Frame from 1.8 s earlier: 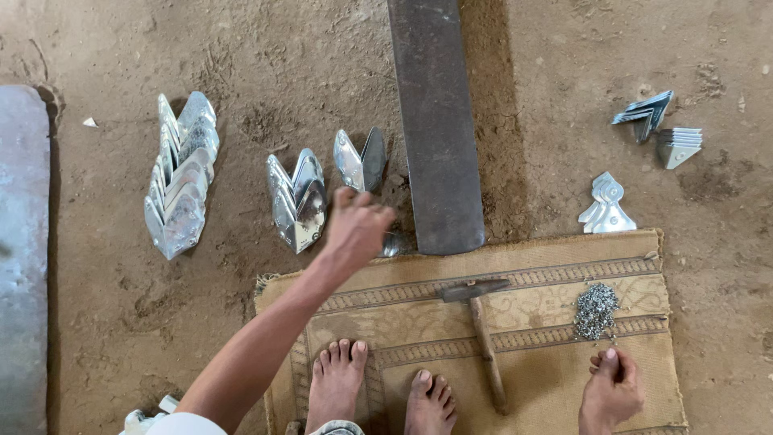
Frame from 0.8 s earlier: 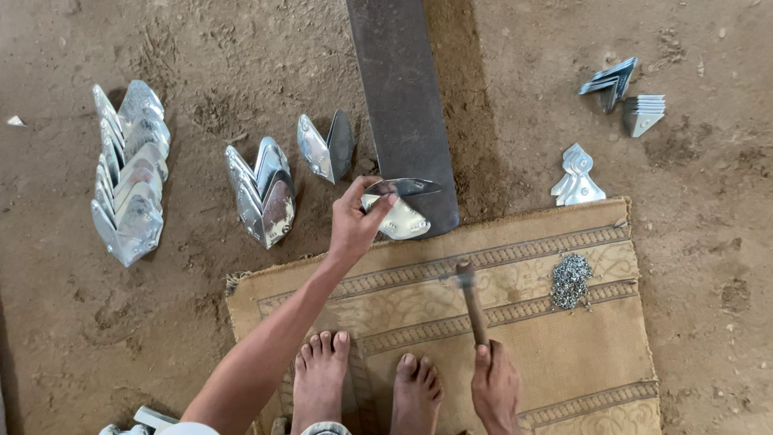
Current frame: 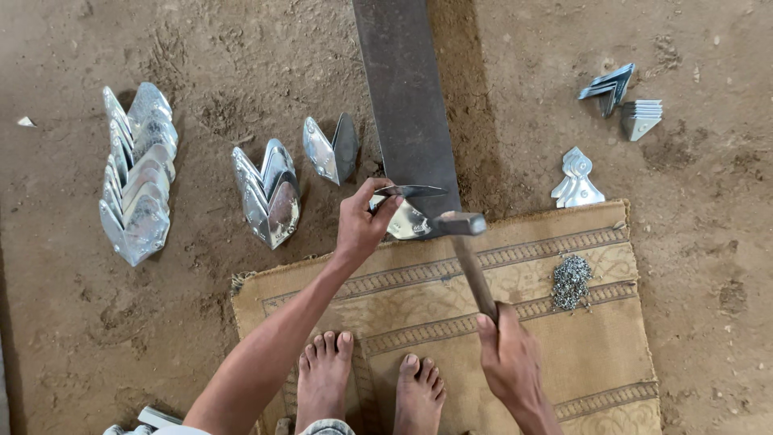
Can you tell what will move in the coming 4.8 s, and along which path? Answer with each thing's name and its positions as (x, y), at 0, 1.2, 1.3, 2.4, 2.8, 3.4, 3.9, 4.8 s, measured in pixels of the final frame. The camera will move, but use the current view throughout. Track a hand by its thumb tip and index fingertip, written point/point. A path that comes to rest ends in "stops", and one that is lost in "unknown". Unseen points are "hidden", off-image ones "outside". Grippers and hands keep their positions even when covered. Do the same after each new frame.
wooden-handled hammer: (465, 254) (470, 302) (470, 302) (497, 292) (671, 357) (471, 285) stops
shiny folded metal corner piece: (406, 211) (420, 220) (425, 216) (428, 207) (429, 207) (398, 250) (417, 223) (415, 214)
left hand: (399, 199)/(394, 188) (409, 259)/(391, 203) (415, 258)/(403, 199) (416, 244)/(412, 180) (418, 246)/(414, 184) (393, 244)/(385, 228) (407, 209)/(405, 204) (399, 203)/(399, 195)
right hand: (479, 318)/(488, 318) (543, 282)/(546, 281) (534, 278)/(537, 277) (484, 333)/(492, 328) (544, 354)/(547, 344) (556, 297)/(570, 295) (580, 309)/(585, 315) (450, 273)/(450, 266)

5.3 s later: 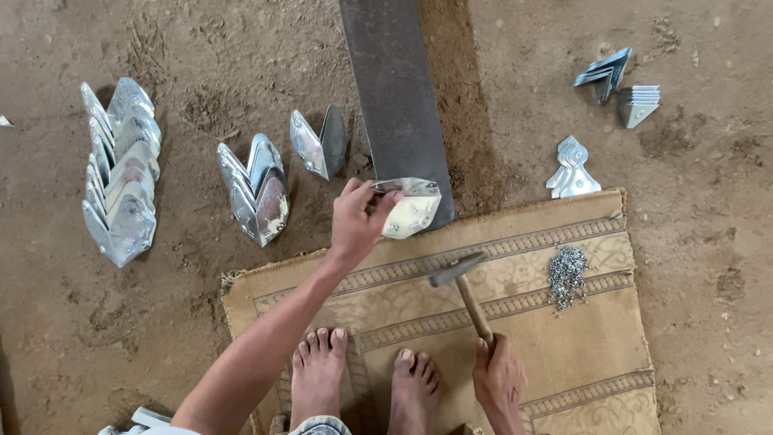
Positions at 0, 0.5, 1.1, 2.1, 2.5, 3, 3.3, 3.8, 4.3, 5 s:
wooden-handled hammer: (467, 294) (468, 255) (576, 295) (437, 292) (437, 292) (437, 292) (437, 292) (521, 323) (601, 326) (467, 275)
shiny folded metal corner piece: (411, 207) (415, 208) (403, 187) (321, 151) stops
shiny folded metal corner piece: (261, 211) (261, 211) (261, 211) (261, 211) (253, 203) (383, 189) (397, 209) (400, 213) (398, 207) (405, 208)
left hand: (398, 194)/(394, 186) (406, 196)/(398, 188) (398, 179)/(387, 173) (280, 198)/(242, 168) (232, 195)/(245, 181) (375, 192)/(388, 180) (386, 204)/(390, 185) (388, 205)/(399, 185) (386, 198)/(395, 180) (387, 247)/(367, 176)
right hand: (480, 338)/(489, 339) (486, 326)/(491, 325) (529, 331)/(538, 328) (559, 292)/(566, 296) (584, 301)/(585, 303) (423, 232)/(424, 223) (439, 303)/(462, 279) (503, 353)/(499, 340) (526, 359)/(522, 349) (528, 299)/(533, 295)

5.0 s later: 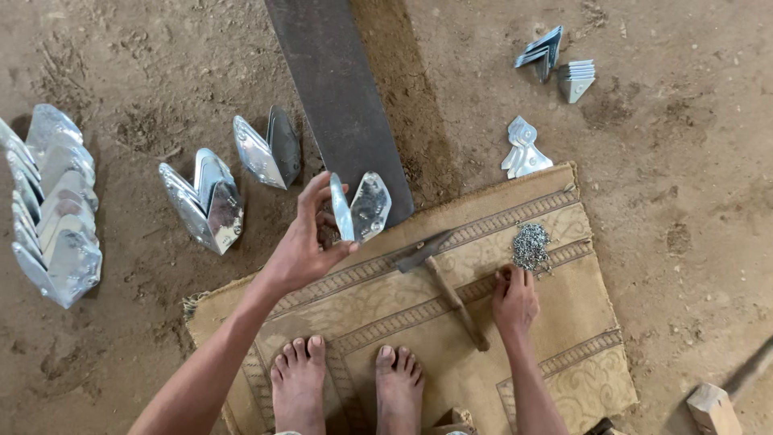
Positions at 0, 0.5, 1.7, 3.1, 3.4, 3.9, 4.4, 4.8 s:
wooden-handled hammer: (440, 278) (440, 278) (460, 273) (446, 284) (434, 278) (434, 278) (434, 278) (455, 275)
shiny folded metal corner piece: (360, 208) (381, 195) (385, 195) (374, 199) (346, 242) (368, 209) stops
left hand: (354, 248)/(324, 179) (377, 237)/(357, 162) (386, 241)/(373, 168) (377, 235)/(353, 180) (340, 248)/(314, 218) (360, 196)/(358, 189) (357, 192)/(353, 184) (366, 193)/(357, 186)
right hand: (501, 278)/(505, 274) (432, 270)/(435, 260) (475, 321)/(475, 315) (448, 310)/(455, 298) (523, 293)/(524, 289) (518, 281)/(519, 279) (421, 277)/(432, 269) (483, 342)/(482, 338)

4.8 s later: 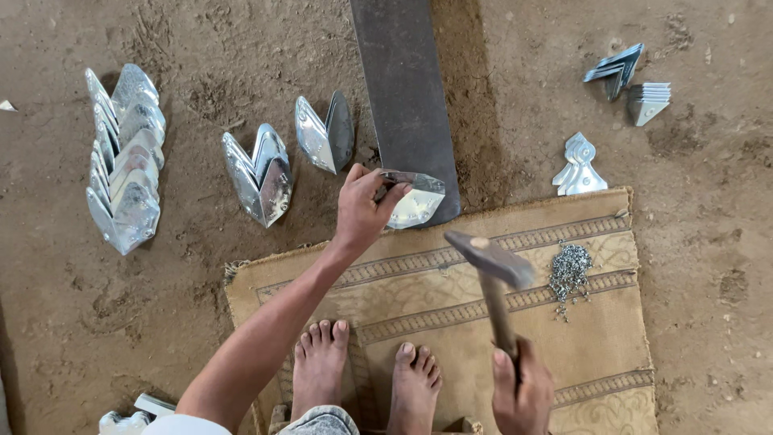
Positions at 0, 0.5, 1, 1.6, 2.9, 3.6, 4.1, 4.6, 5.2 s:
wooden-handled hammer: (493, 284) (526, 310) (709, 332) (445, 286) (445, 286) (462, 248) (590, 378) (468, 281) (468, 281)
shiny folded metal corner piece: (412, 199) (414, 200) (415, 200) (328, 147) stops
shiny folded metal corner piece: (265, 193) (265, 193) (265, 193) (265, 193) (398, 201) (399, 209) (402, 200) (410, 205) (427, 196)
left hand: (409, 189)/(401, 181) (413, 189)/(403, 178) (413, 189)/(402, 178) (325, 148)/(324, 168) (385, 196)/(386, 175) (386, 197)/(395, 180) (387, 189)/(395, 173) (404, 249)/(383, 185) (412, 234)/(411, 173)
right hand: (504, 357)/(502, 352) (505, 344)/(503, 337) (556, 380)/(547, 351) (525, 299)/(529, 293) (439, 297)/(458, 278) (479, 321)/(482, 322) (501, 318)/(502, 317) (548, 300)/(561, 301) (503, 290)/(503, 284)

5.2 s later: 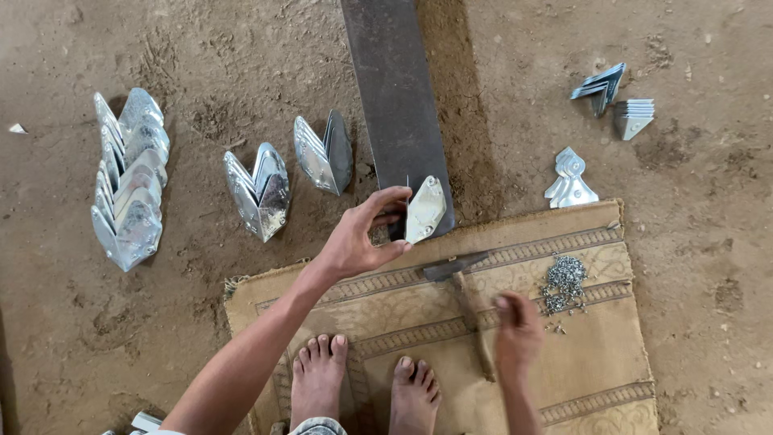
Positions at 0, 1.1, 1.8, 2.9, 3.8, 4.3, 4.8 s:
wooden-handled hammer: (465, 294) (475, 280) (465, 264) (463, 287) stops
shiny folded metal corner piece: (423, 210) (420, 209) (422, 207) (406, 216) (404, 210) (395, 192) (402, 201)
left hand: (409, 248)/(407, 188) (403, 240)/(409, 181) (407, 239)/(406, 185) (396, 205)/(394, 196) (394, 204)/(392, 195) (386, 188)/(387, 184) (390, 191)/(392, 188)
right hand: (501, 303)/(500, 296) (473, 336)/(479, 335) (473, 319)/(485, 308) (580, 332)/(582, 337) (445, 273)/(452, 261) (430, 225)/(432, 219) (454, 230)/(457, 224)

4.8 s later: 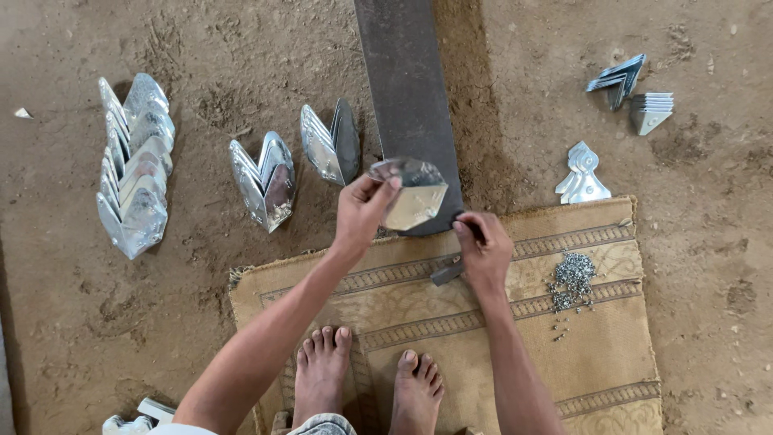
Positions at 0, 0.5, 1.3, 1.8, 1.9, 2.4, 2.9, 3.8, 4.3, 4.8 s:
wooden-handled hammer: (449, 273) (449, 273) (468, 255) (475, 252) (483, 269) (464, 287) (464, 287) (509, 293) (597, 306) (454, 288)
shiny folded metal corner piece: (409, 193) (412, 200) (416, 207) (415, 191) (410, 193) (332, 153) stops
shiny folded metal corner piece: (268, 198) (268, 198) (268, 198) (268, 198) (268, 198) (268, 198) (264, 182) (408, 218) (407, 209) (411, 217)
left hand: (397, 184)/(399, 180) (396, 189)/(395, 188) (411, 195)/(403, 186) (410, 178)/(401, 169) (400, 178)/(391, 175) (309, 154)/(290, 137) (239, 174)/(263, 154) (401, 204)/(409, 185) (400, 196)/(407, 180) (408, 248)/(388, 189)
right hand: (461, 224)/(464, 218) (440, 253)/(448, 242) (485, 314)/(495, 305) (476, 299)/(488, 288) (476, 305)/(487, 295) (561, 277)/(568, 283) (545, 282)/(548, 276) (504, 354)/(500, 343) (527, 350)/(537, 348) (476, 315)/(481, 308)

